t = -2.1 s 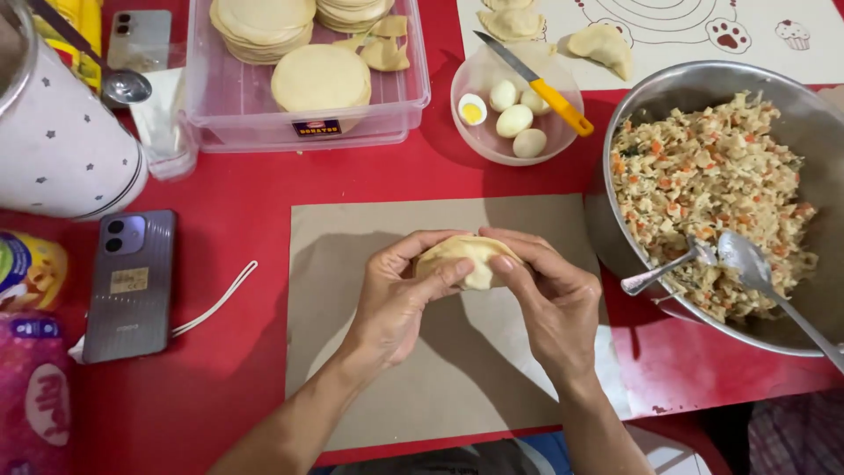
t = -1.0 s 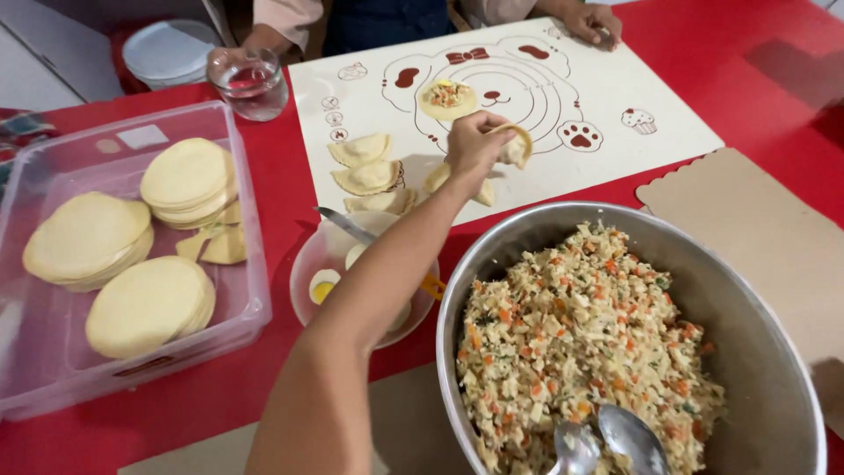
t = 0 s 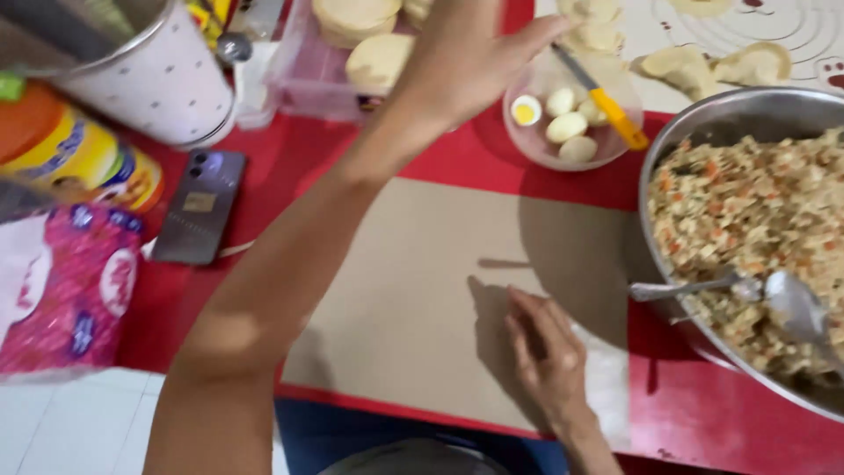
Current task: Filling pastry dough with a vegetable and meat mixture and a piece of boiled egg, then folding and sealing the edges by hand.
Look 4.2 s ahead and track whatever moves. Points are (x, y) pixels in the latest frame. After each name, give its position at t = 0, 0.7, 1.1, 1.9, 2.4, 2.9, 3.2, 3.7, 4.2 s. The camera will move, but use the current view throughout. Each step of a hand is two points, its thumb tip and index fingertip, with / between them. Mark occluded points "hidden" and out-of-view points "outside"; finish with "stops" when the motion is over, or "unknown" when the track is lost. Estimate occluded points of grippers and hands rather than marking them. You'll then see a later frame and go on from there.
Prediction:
round dough wrapper: (380, 61) (380, 61) (380, 61) (404, 64) (406, 63) (431, 162) (452, 312) (451, 305) (454, 312)
right hand: (514, 320)/(514, 292) (529, 315)/(525, 290) (523, 302)/(516, 288) (529, 305)/(520, 293) (529, 308)/(521, 291) (513, 307)/(559, 253) (493, 301)/(498, 288) (497, 302)/(497, 296) (501, 305)/(505, 288)

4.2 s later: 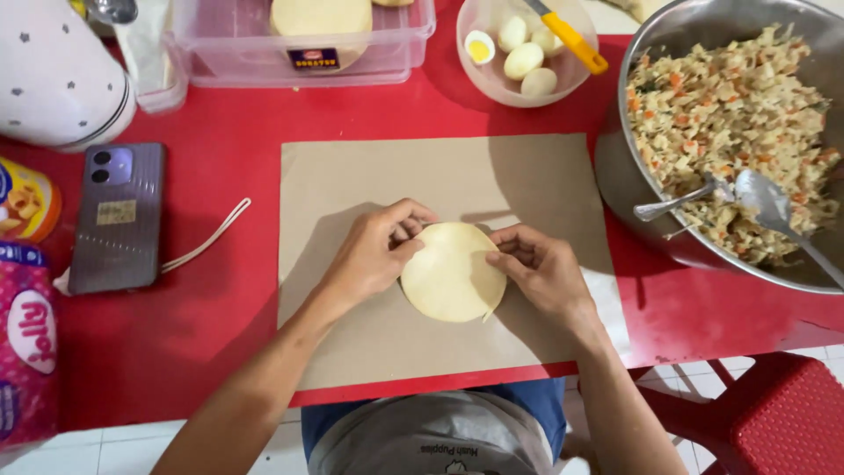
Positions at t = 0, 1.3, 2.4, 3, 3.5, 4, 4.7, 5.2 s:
large metal spoon: (789, 231) outside (837, 142) (757, 175) (726, 206) (776, 174) (597, 251) (500, 259)
small metal spoon with ornate handle: (686, 199) (697, 180) (685, 133) (645, 135) (628, 135) (636, 124) (672, 136) (672, 136)
left hand: (420, 246)/(434, 221) (646, 194)/(683, 176) (672, 93)/(668, 95) (635, 70)/(632, 75) (624, 81)/(621, 84) (621, 75)/(615, 77) (503, 125)/(490, 147) (451, 299)/(449, 230)
right hand: (488, 256)/(488, 238) outside outside/(841, 161) (786, 208)/(759, 205) (744, 227)/(727, 214) (820, 203)/(798, 196) (654, 261)/(630, 250) (552, 283)/(526, 276)

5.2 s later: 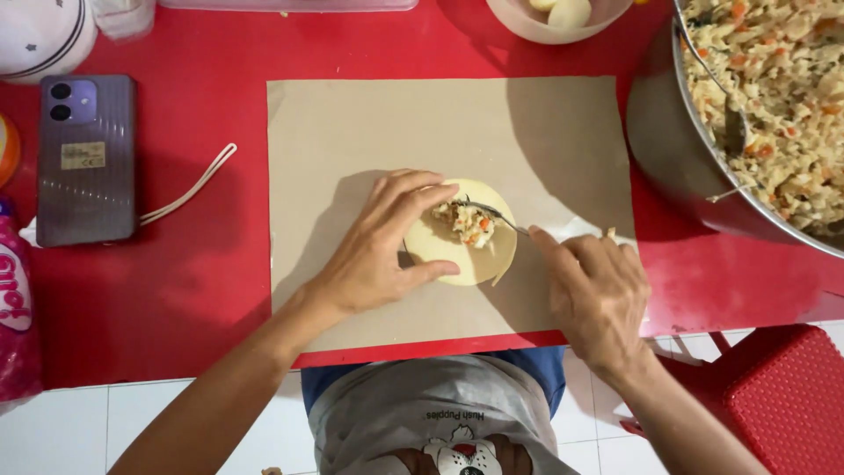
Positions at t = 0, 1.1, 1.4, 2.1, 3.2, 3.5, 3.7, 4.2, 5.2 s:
large metal spoon: (509, 223) (502, 245) (536, 222) outside outside outside (841, 143) outside outside
small metal spoon with ornate handle: (713, 79) (713, 79) (713, 79) (713, 79) (714, 124) (701, 132) (705, 130) (707, 93) (796, 80)
left hand: (454, 265)/(455, 189) (400, 220)/(395, 173) (461, 274)/(457, 260) (603, 242)/(602, 233) (741, 91)/(756, 99) (758, 93)/(777, 104) (744, 97)/(768, 102) (694, 56)/(672, 68) (761, 50)/(759, 66)
right hand: (564, 250)/(537, 242) (574, 271)/(547, 261) (587, 263)/(573, 242) outside outside outside outside outside outside

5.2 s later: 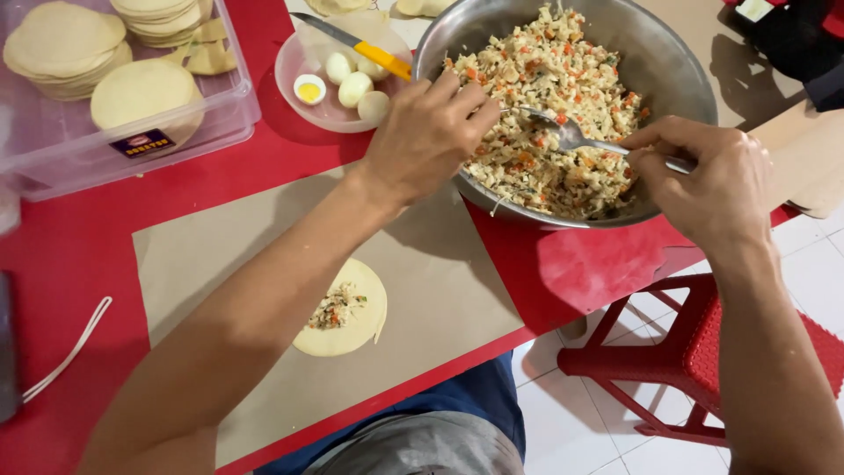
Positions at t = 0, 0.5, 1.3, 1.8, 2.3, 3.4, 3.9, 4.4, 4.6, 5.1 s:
large metal spoon: (589, 142) (602, 135) (586, 139) (583, 149) (592, 132) (573, 136) (384, 269) (390, 268) (399, 260) (410, 246)
small metal spoon with ornate handle: (517, 111) (483, 110) (499, 91) (472, 125) (469, 122) (378, 141) (244, 319) (263, 329) (264, 325) (257, 309)
left hand: (471, 102)/(479, 112) (423, 109)/(444, 113) (434, 95)/(457, 90) (409, 120)/(430, 126) (405, 122)/(432, 121) (327, 159)/(346, 146) (194, 350)/(224, 326) (221, 351)/(246, 340) (224, 348)/(243, 335) (212, 324)/(228, 317)
right hand: (645, 156)/(625, 146) (658, 154)/(636, 141) (646, 158)/(620, 147) (644, 168)/(617, 159) (643, 153)/(623, 145) (618, 160)/(608, 148) (408, 275)/(395, 278) (413, 277)/(399, 280) (424, 276)/(412, 271) (441, 268)/(429, 257)

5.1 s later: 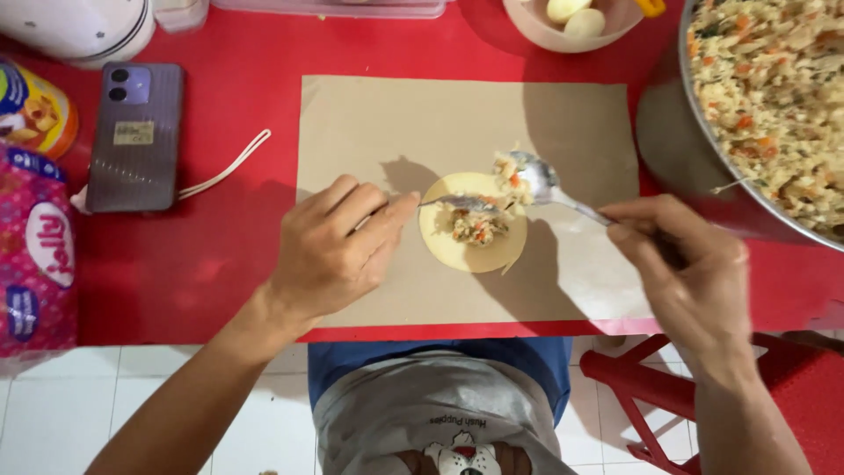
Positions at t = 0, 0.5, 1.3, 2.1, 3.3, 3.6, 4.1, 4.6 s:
large metal spoon: (562, 198) (843, 176) (830, 174) stops
small metal spoon with ornate handle: (446, 201) (749, 128) (713, 110) stops
knife with yellow handle: (650, 7) (650, 7) (650, 7) (650, 7) outside outside outside outside
left hand: (395, 199)/(414, 198) (691, 104)/(734, 97) (390, 88)/(406, 77) (377, 118)/(400, 106) (380, 118)/(396, 110) (413, 77)/(426, 63) (492, 55)/outside (485, 35)/(500, 2)
right hand: (620, 231)/(609, 215) outside (535, 125)/(519, 97) (541, 49)/(532, 43) (596, 2)/outside outside (589, 52)/(598, 10) (589, 85)/(598, 50)

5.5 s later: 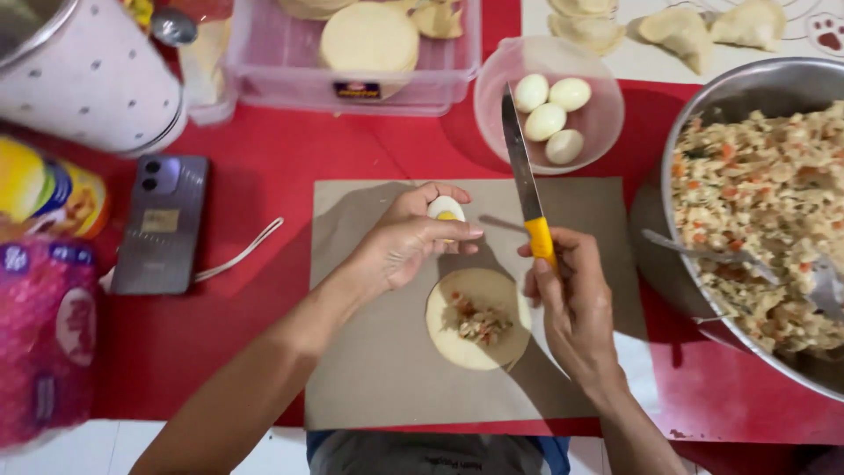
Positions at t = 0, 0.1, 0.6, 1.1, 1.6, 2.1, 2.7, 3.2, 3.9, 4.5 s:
knife with yellow handle: (533, 214) (528, 239) (493, 354) (490, 384) (492, 383) (489, 379) (484, 374) (486, 372) (503, 374) (500, 363)
boiled egg half: (446, 211) (438, 221) (428, 310) (430, 328) (433, 328) (432, 324) (435, 313) (438, 314) (457, 311) (459, 304)
left hand: (480, 233)/(470, 200) (464, 241)/(457, 210) (422, 321)/(433, 281) (424, 337)/(437, 299) (427, 338)/(439, 299) (427, 332)/(440, 291) (424, 319)/(448, 289) (432, 320)/(455, 289) (451, 319)/(477, 286) (452, 293)/(477, 278)
right hand: (544, 261)/(545, 233) (539, 279)/(543, 245) (539, 389)/(507, 362) (539, 412)/(500, 390) (540, 413)/(503, 391) (534, 410)/(507, 386) (529, 408)/(497, 378) (538, 414)/(499, 380) (548, 417)/(517, 383) (549, 404)/(510, 368)

